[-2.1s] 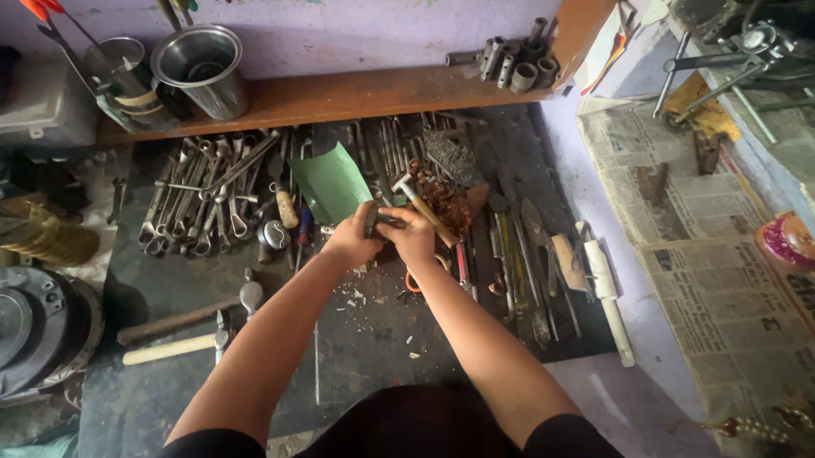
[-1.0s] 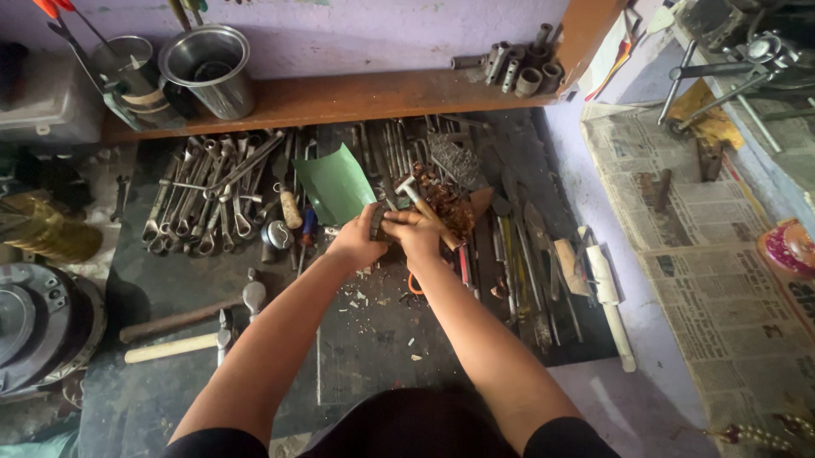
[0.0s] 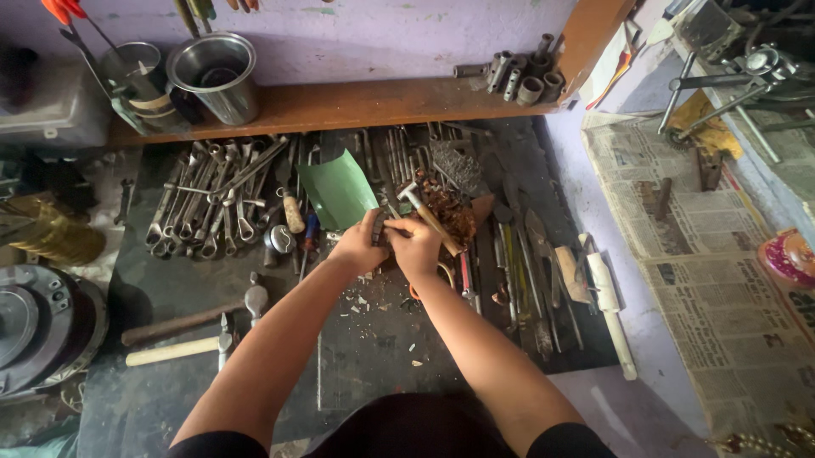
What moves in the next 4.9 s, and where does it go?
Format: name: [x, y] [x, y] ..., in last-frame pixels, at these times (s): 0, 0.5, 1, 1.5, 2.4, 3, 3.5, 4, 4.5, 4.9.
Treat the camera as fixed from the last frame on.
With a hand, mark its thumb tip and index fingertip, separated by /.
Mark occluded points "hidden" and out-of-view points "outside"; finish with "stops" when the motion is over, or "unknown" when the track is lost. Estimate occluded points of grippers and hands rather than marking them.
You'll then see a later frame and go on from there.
dark metal ring-shaped part (motor stator core): [377, 230] [376, 231] [379, 231] [379, 232] [374, 231] [378, 233] [379, 234] [377, 234] [380, 249] [384, 253]
left hand: [386, 251]/[378, 208] [386, 250]/[378, 208] [387, 252]/[379, 209] [386, 252]/[379, 209] [383, 253]/[378, 209] [384, 256]/[378, 209] [386, 258]/[380, 211] [389, 246]/[384, 212] [382, 221]/[378, 227] [382, 223]/[382, 232]

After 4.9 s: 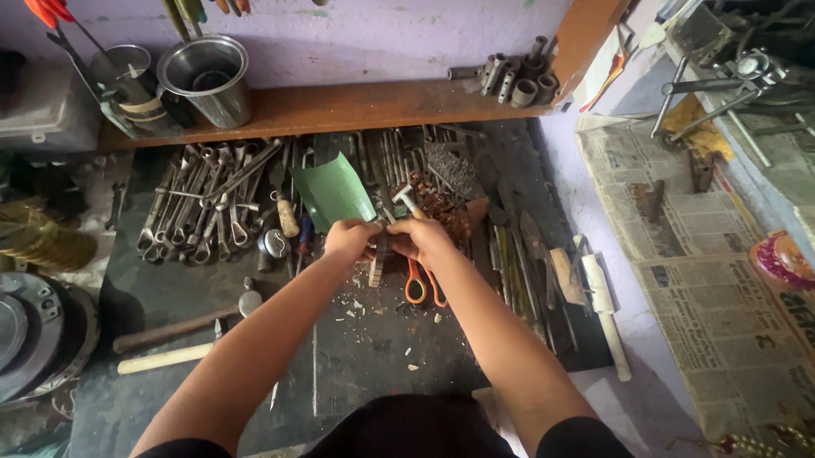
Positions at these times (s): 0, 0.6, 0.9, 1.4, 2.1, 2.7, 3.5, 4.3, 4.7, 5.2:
dark metal ring-shaped part (motor stator core): [378, 254] [381, 254] [380, 255] [381, 251] [381, 252] [372, 244] [367, 248] [383, 252] [381, 250] [384, 233]
left hand: [376, 225]/[376, 233] [377, 228]/[377, 227] [377, 230]/[378, 227] [378, 231]/[379, 227] [386, 226]/[377, 217] [389, 237]/[368, 223] [383, 235]/[369, 227] [396, 235]/[377, 227] [395, 231]/[376, 225] [387, 240]/[379, 222]
right hand: [393, 229]/[395, 211] [398, 228]/[396, 226] [399, 231]/[397, 228] [395, 232]/[393, 226] [391, 236]/[390, 222] [411, 229]/[402, 216] [404, 234]/[404, 222] [422, 228]/[422, 230] [420, 233]/[417, 227] [398, 235]/[392, 230]

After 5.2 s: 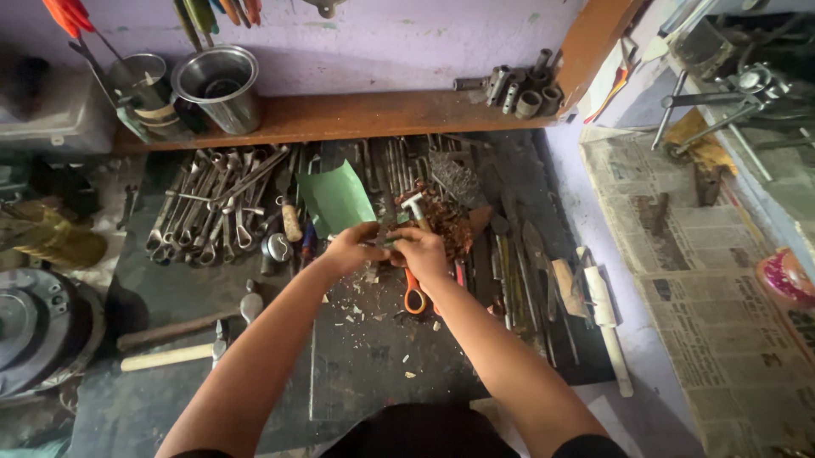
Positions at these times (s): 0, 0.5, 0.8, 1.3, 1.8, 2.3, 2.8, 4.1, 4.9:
right hand: [396, 242]/[390, 237] [394, 230]/[390, 225] [387, 231]/[383, 226] [391, 229]/[389, 225] [386, 236]/[384, 222] [401, 231]/[394, 222] [401, 233]/[393, 227] [386, 238]/[386, 224] [384, 238]/[386, 226]

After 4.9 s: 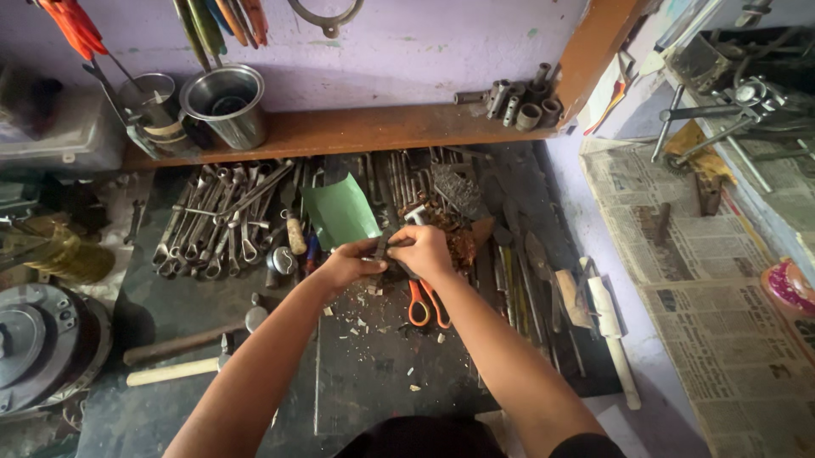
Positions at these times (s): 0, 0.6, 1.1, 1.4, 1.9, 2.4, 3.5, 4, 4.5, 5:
left hand: [384, 266]/[385, 244] [385, 266]/[384, 243] [385, 266]/[385, 243] [386, 267]/[386, 243] [386, 266]/[388, 244] [385, 267]/[386, 245] [391, 277]/[365, 244] [380, 280]/[365, 274] [385, 278]/[375, 266] [384, 280]/[375, 267]
right hand: [391, 253]/[392, 241] [390, 249]/[392, 240] [391, 249]/[390, 246] [391, 245]/[391, 243] [395, 250]/[394, 246] [403, 244]/[400, 243] [415, 262]/[416, 256] [431, 248]/[425, 239] [410, 245]/[408, 237] [392, 243]/[397, 237]

